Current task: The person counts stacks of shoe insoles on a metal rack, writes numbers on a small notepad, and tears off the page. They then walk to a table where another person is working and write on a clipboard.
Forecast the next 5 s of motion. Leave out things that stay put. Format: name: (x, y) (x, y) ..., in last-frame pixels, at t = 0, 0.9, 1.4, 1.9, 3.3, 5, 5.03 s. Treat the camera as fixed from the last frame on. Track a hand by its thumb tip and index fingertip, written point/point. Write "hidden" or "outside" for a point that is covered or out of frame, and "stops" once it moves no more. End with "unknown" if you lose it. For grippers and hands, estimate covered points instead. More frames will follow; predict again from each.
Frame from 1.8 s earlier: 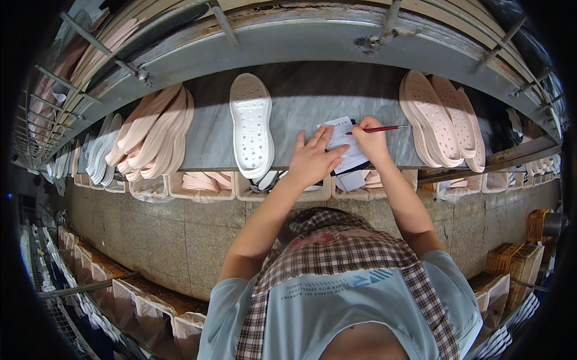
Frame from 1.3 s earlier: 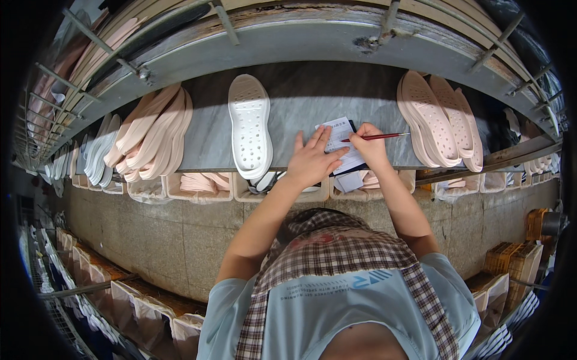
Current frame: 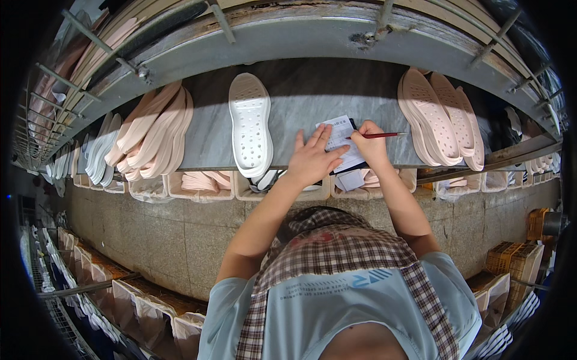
red pen: (377, 135) (379, 136) (381, 133) (380, 134) (382, 144) (385, 147) (385, 147)
right hand: (354, 133)/(361, 137) (354, 133)/(362, 138) (355, 131)/(363, 137) (356, 133)/(364, 137) (356, 144)/(365, 148) (361, 147)/(369, 151) (361, 147)/(369, 151)

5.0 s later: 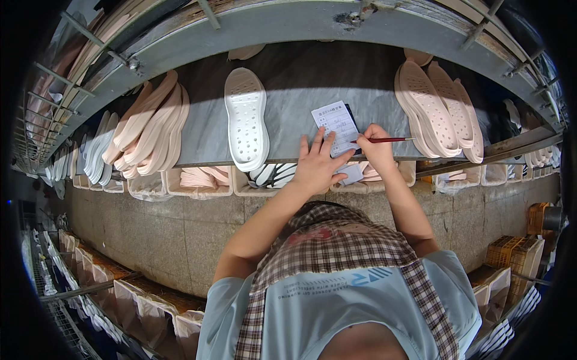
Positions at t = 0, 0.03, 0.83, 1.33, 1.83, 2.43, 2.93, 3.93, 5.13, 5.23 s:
red pen: (382, 139) (382, 139) (408, 143) (371, 156) (368, 154) (402, 148) (366, 158) (351, 127) (248, 202) (254, 194)
small white notepad: (336, 128) (336, 128) (336, 128) (333, 126) (331, 126) (334, 129) (332, 127) (337, 162) (265, 224) (266, 215)
white paper slip: hidden hidden hidden hidden hidden hidden hidden (327, 122) (208, 220) (207, 221)
dark blue carbon paper sheet: (352, 119) (352, 119) (352, 119) (352, 119) (350, 127) (376, 115) stops
left hand: (344, 177)/(351, 152) (344, 177)/(351, 152) (340, 164)/(342, 137) (336, 155)/(336, 134) (332, 164)/(335, 126) (324, 137)/(330, 131) (330, 151)/(328, 140) (317, 115)/(319, 116) (197, 228)/(193, 228) (199, 231)/(197, 233)
right hand: (358, 139)/(366, 143) (359, 139)/(367, 143) (385, 122)/(381, 128) (356, 149)/(359, 138) (353, 145)/(352, 135) (397, 138)/(396, 126) (352, 154)/(354, 139) (338, 131)/(338, 106) (234, 208)/(238, 213) (240, 199)/(242, 203)

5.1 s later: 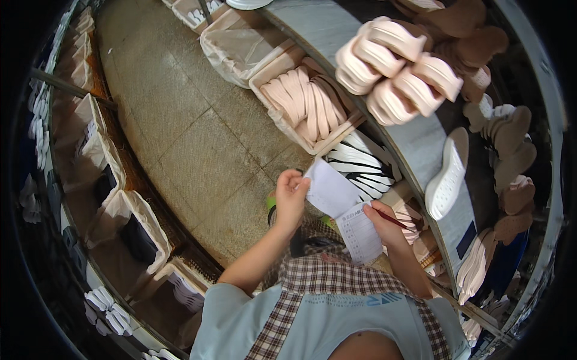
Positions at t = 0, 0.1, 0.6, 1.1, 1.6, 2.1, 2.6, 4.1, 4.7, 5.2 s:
red pen: (389, 219) (386, 211) (378, 247) (370, 248) (413, 297) (416, 319) (372, 226) (102, 16) outside outside
small white notepad: (361, 233) (355, 218) (351, 236) (341, 229) (413, 282) (426, 299) (333, 223) (86, 32) outside outside
white paper slip: (331, 188) (304, 173) hidden hidden hidden hidden hidden hidden hidden hidden
dark blue carbon paper sheet: (466, 241) (466, 241) (466, 241) (466, 241) (466, 241) (449, 254) (315, 216) (91, 25) outside outside
left hand: (306, 180)/(298, 173) (282, 171)/(275, 168) (316, 139)/(316, 137) (305, 165)/(309, 157) (408, 241)/(419, 236) (435, 259)/(436, 258) (293, 229)/(293, 221) (89, 36)/(94, 33) (100, 3)/(100, 3) outside
right hand: (367, 207)/(362, 211) (366, 197)/(361, 200) (366, 231)/(364, 232) (354, 229)/(352, 229) (419, 277)/(419, 274) (431, 302)/(431, 297) (354, 205)/(346, 202) (94, 23)/(95, 23) outside outside

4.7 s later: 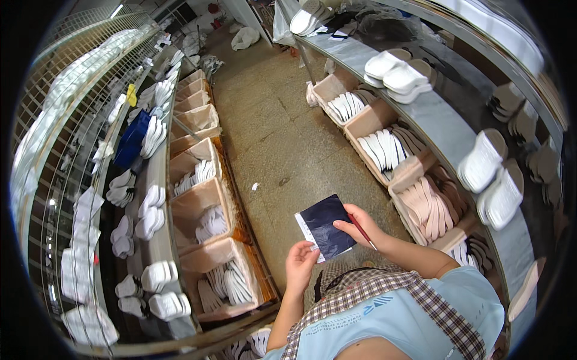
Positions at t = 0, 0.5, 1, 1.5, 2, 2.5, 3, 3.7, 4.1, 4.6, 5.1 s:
red pen: (362, 230) (319, 95) (341, 48) (314, 40) (247, 53) (251, 45) (224, 40) (229, 31) hidden hidden hidden
small white notepad: (307, 234) (280, 93) (306, 38) (310, 25) hidden hidden hidden hidden hidden hidden hidden
dark blue carbon paper sheet: (328, 227) (297, 91) (333, 45) (304, 41) (232, 75) (223, 88) hidden hidden (212, 50) (208, 50) (201, 47)
left hand: (316, 250)/(312, 242) (284, 113)/(284, 109) (298, 50)/(298, 46) (294, 40)/(297, 41) (228, 80)/(228, 81) (221, 93)/(221, 94) (217, 87)/(213, 90) (212, 66)/(211, 67) (211, 51)/(211, 53) (207, 51)/(207, 52) (200, 48)/(200, 49)
right hand: (335, 224)/(332, 212) (302, 88)/(302, 87) (333, 41)/(336, 40) (307, 39)/(310, 38) (241, 55)/(241, 58) (246, 46)/(246, 49) (222, 41)/(222, 42) (228, 31)/(228, 33) (245, 35)/(246, 35) (236, 33)/(237, 33) (221, 34)/(220, 34)

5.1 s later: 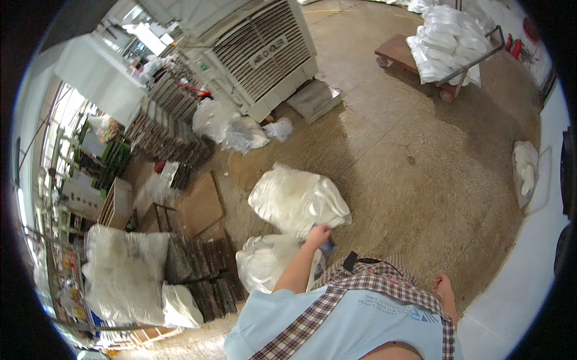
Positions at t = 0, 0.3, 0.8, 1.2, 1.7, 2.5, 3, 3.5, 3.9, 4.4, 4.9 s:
dark blue carbon paper sheet: (326, 244) (366, 151) (338, 126) (349, 31) (324, 18) (277, 27) (253, 19) (239, 27) (221, 29) (209, 35) (194, 39)
left hand: (328, 232)/(328, 231) (365, 146)/(364, 146) (331, 117)/(330, 120) (347, 28)/(347, 29) (320, 17)/(320, 18) (273, 28)/(273, 29) (250, 19)/(250, 20) (235, 28)/(236, 29) (218, 30)/(218, 31) (206, 36)/(206, 36) (192, 40)/(192, 41)
right hand: (440, 275)/(439, 280) (462, 235)/(462, 240) (422, 79)/(422, 82) (424, 66)/(426, 68) (348, 14)/(348, 15) (304, 4)/(304, 5) (286, 7)/(287, 8) (255, 10)/(256, 11) (242, 14)/(243, 15) (226, 20)/(226, 20) (212, 27)/(212, 27)

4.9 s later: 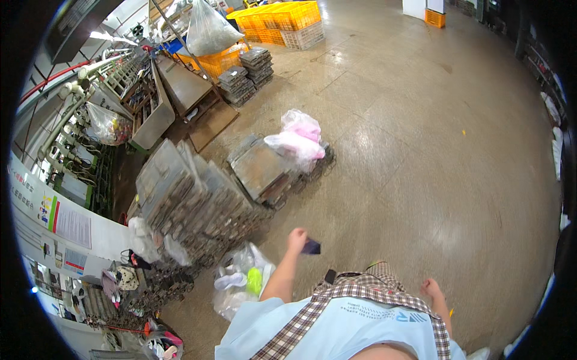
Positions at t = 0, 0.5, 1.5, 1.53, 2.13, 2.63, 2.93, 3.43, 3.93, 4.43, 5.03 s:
dark blue carbon paper sheet: (310, 246) (328, 164) (340, 58) (340, 60) (345, 16) (333, 2) outside outside outside outside outside
left hand: (305, 234)/(305, 233) (320, 154)/(321, 155) (335, 55)/(334, 56) (333, 57)/(333, 57) (341, 15)/(341, 16) (329, 1)/(329, 1) outside outside outside outside outside
right hand: (423, 285)/(421, 285) (444, 164)/(444, 163) (402, 47)/(403, 49) (398, 44)/(399, 45) (391, 33)/(392, 34) (359, 12)/(358, 13) (357, 9)/(358, 10) (332, 1)/(332, 2) (314, 5)/(314, 5) (292, 3)/(293, 4) (270, 0)/(270, 1)

